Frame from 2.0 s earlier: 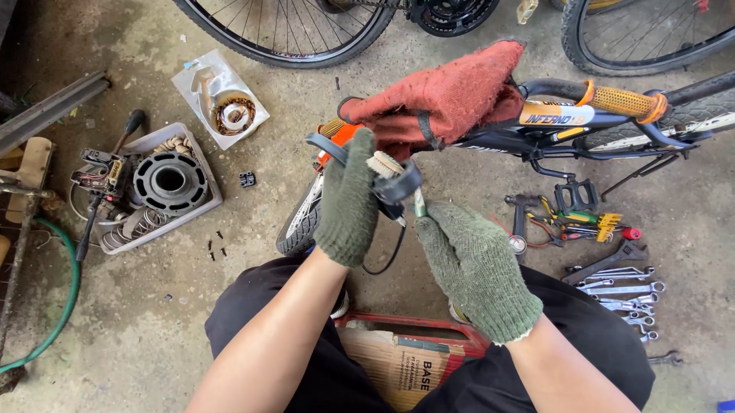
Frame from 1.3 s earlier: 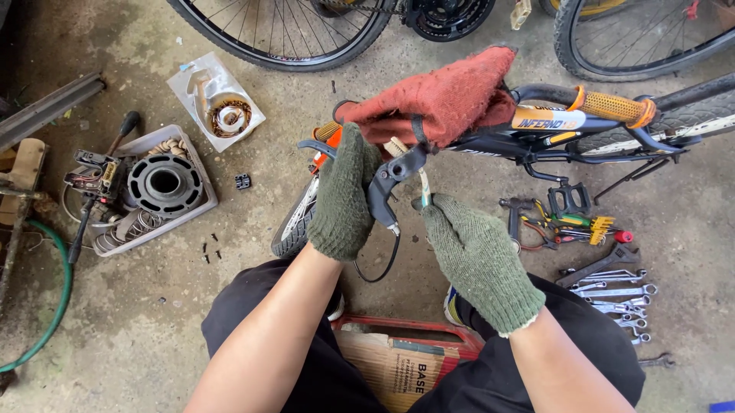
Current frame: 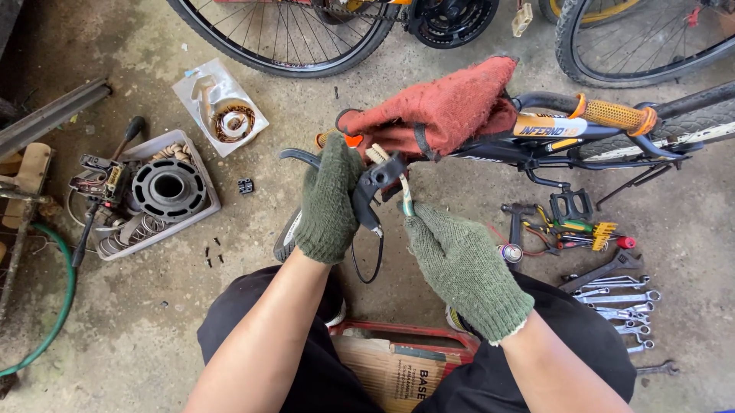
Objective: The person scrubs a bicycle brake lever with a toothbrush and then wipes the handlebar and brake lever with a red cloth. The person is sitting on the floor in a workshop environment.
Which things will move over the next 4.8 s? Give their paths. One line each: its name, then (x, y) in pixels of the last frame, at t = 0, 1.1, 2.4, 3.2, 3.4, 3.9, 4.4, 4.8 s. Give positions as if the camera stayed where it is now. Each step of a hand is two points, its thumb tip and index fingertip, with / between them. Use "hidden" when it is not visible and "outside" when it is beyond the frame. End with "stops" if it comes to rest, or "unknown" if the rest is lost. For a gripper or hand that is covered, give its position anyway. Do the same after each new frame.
black bicycle brake lever: (365, 187) (354, 182) (349, 181) (348, 173) (345, 169) (334, 170) (338, 173) (339, 179)
white and green toothbrush: (405, 190) (387, 193) (374, 206) (380, 197) (373, 196) (369, 225) (369, 211) (370, 217)
left hand: (346, 131)/(342, 139) (306, 140)/(335, 140) (310, 142)/(332, 162) (301, 140)/(326, 165) (299, 137)/(323, 163) (294, 124)/(323, 156) (282, 124)/(319, 150) (259, 131)/(319, 156)
right hand: (414, 235)/(407, 211) (405, 225)/(410, 194) (388, 246)/(383, 225) (409, 232)/(406, 216) (404, 252)/(396, 208) (396, 250)/(396, 236) (388, 243)/(385, 224) (392, 260)/(393, 226)

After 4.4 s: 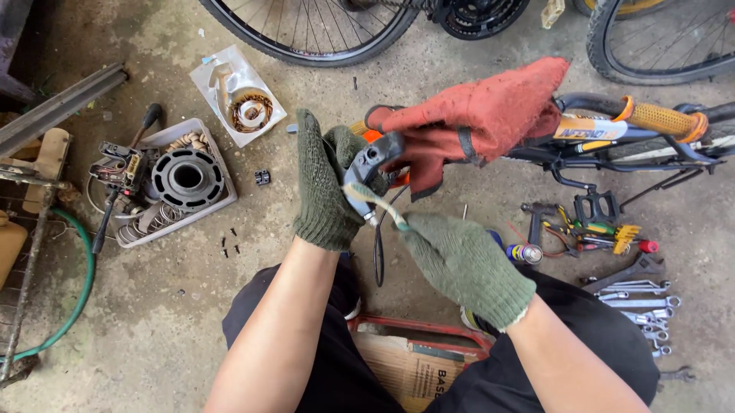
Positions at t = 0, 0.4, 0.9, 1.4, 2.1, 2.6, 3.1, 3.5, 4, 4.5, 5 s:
black bicycle brake lever: (359, 170) (360, 175) (367, 178) (372, 180) (372, 179) (359, 172) (356, 170) (360, 183) (372, 188) (368, 184) (378, 187)
white and green toothbrush: (389, 210) (390, 216) (404, 194) (386, 224) (413, 189) (402, 200) (413, 189) (409, 196) stops
left hand: (303, 117)/(341, 145) (279, 124)/(341, 151) (308, 132)/(359, 139) (358, 102)/(387, 140) (367, 104)/(393, 134) (337, 110)/(366, 117) (324, 118)/(325, 161) (318, 118)/(341, 156) (342, 123)/(361, 151) (329, 136)/(350, 163) (355, 151)/(370, 173)
right hand: (408, 244)/(405, 223) (411, 261)/(412, 226) (421, 230)/(416, 216) (407, 258)/(406, 237) (423, 225)/(425, 218) (409, 240)/(412, 217) (420, 234)/(418, 212) (430, 261)/(412, 230) (404, 250)/(402, 233) (415, 241)/(404, 222) (421, 244)/(409, 218)

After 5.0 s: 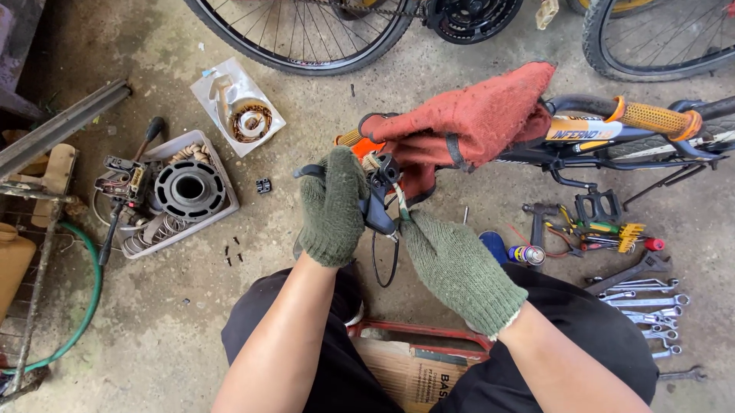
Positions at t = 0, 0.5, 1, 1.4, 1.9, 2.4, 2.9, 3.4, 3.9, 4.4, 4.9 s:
black bicycle brake lever: (370, 195) (368, 196) (360, 200) (382, 271) (431, 311) (488, 304) (514, 297) (487, 263) (478, 246) (471, 238) (474, 248)
white and green toothbrush: (401, 197) (398, 196) (400, 207) (446, 217) (469, 233) (517, 242) (557, 239) (589, 251) (507, 267) (512, 265) (505, 271)
left hand: (345, 160)/(361, 181) (350, 162)/(362, 190) (330, 160)/(362, 194) (390, 273)/(382, 293) (406, 352)/(413, 305) (492, 309)/(493, 279) (501, 295)/(510, 324) (465, 259)/(470, 287) (454, 260)/(493, 271) (483, 259)/(477, 262) (475, 250)/(466, 284)
right hand: (417, 249)/(404, 224) (421, 252)/(402, 224) (418, 251)/(410, 238) (444, 260)/(430, 256) (446, 274)/(445, 261) (507, 280)/(511, 256) (530, 268)/(540, 250) (559, 282)/(555, 260) (499, 304)/(502, 285) (506, 309)/(504, 290) (499, 313)/(497, 299)

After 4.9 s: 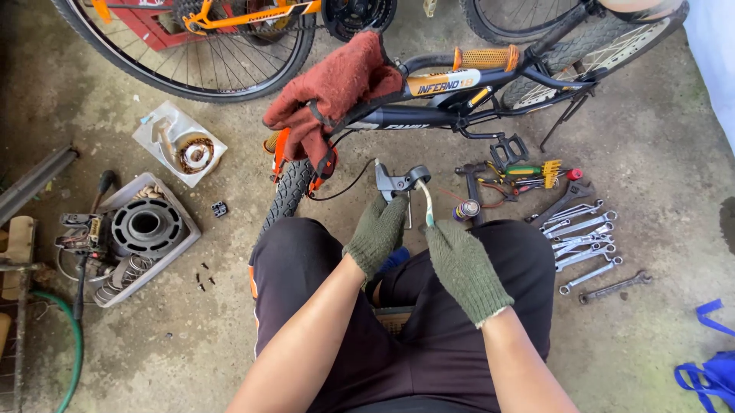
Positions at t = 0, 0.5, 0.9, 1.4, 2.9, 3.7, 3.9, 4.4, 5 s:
black bicycle brake lever: (393, 187) (392, 187) (387, 185) (386, 182) (399, 190) (402, 193) (402, 190) (403, 189) (408, 193)
white and green toothbrush: (428, 204) (427, 201) (424, 204) (426, 203) (424, 203) (421, 207) (419, 208) (423, 219) (435, 217)
left hand: (395, 189)/(394, 218) (405, 195)/(399, 214) (400, 184)/(400, 212) (401, 188)/(397, 213) (407, 194)/(401, 218) (420, 202)/(416, 211) (407, 204)/(421, 204) (435, 219)/(421, 203) (422, 227)/(416, 234)
right hand: (432, 240)/(429, 230) (427, 231)/(427, 232) (427, 236)/(429, 240) (426, 237)/(427, 239) (419, 235)/(426, 234) (416, 237)/(432, 233) (417, 242)/(433, 233) (425, 256)/(438, 257) (454, 249)/(449, 234)

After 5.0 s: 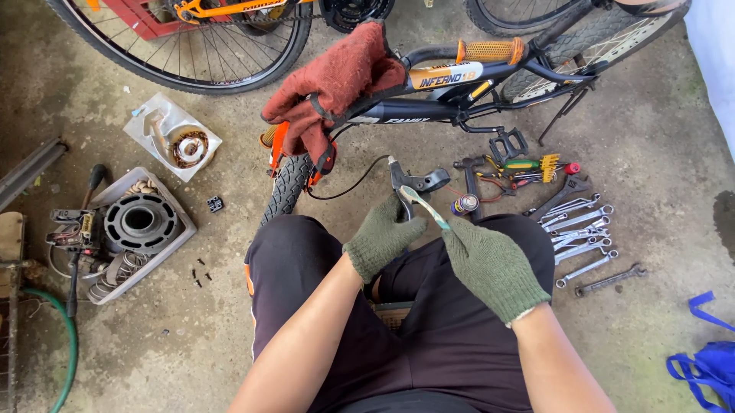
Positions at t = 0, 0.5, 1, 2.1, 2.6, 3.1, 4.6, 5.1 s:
black bicycle brake lever: (405, 188) (406, 189) (387, 181) (383, 182) (390, 187) (377, 173) (381, 185) (389, 187)
white and green toothbrush: (433, 212) (424, 212) (414, 214) (405, 209) (407, 206) (417, 209) (420, 204) (424, 199)
left hand: (420, 223)/(414, 229) (420, 216)/(408, 231) (419, 210)/(403, 210) (412, 213)/(406, 197) (408, 212)/(392, 228) (401, 204)/(398, 203) (393, 188)/(394, 209) (396, 189)/(393, 209)
right hand: (452, 244)/(447, 230) (438, 244)/(437, 223) (429, 241)/(428, 232) (419, 235)/(422, 230) (421, 233)/(425, 230) (429, 240)/(430, 225) (415, 239)/(422, 225) (423, 234)/(428, 220)

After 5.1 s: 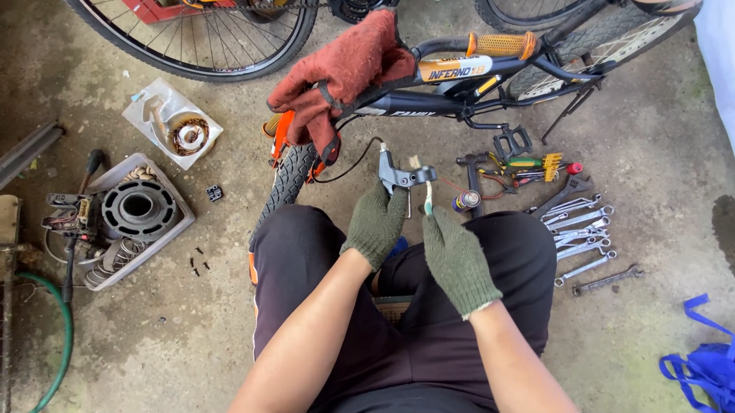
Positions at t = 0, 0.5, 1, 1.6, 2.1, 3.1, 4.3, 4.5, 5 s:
black bicycle brake lever: (394, 180) (396, 180) (388, 175) (391, 175) (404, 181) (415, 214) (358, 165) (335, 136) (324, 140)
white and green toothbrush: (428, 193) (424, 191) (429, 191) (432, 198) (429, 192) (441, 172) (379, 169) (396, 175) (365, 202)
left hand: (400, 181)/(396, 202) (407, 184)/(398, 208) (395, 175)/(389, 201) (399, 178)/(396, 199) (411, 186)/(400, 205) (421, 228)/(416, 247) (351, 160)/(351, 186) (321, 138)/(340, 144) (326, 140)/(336, 138)
right hand: (426, 227)/(431, 214) (423, 229)/(424, 211) (426, 235)/(424, 214) (429, 240)/(425, 225) (426, 233)/(423, 218) (424, 197)/(437, 187) (370, 208)/(376, 203) (387, 219)/(382, 199) (366, 241)/(352, 239)

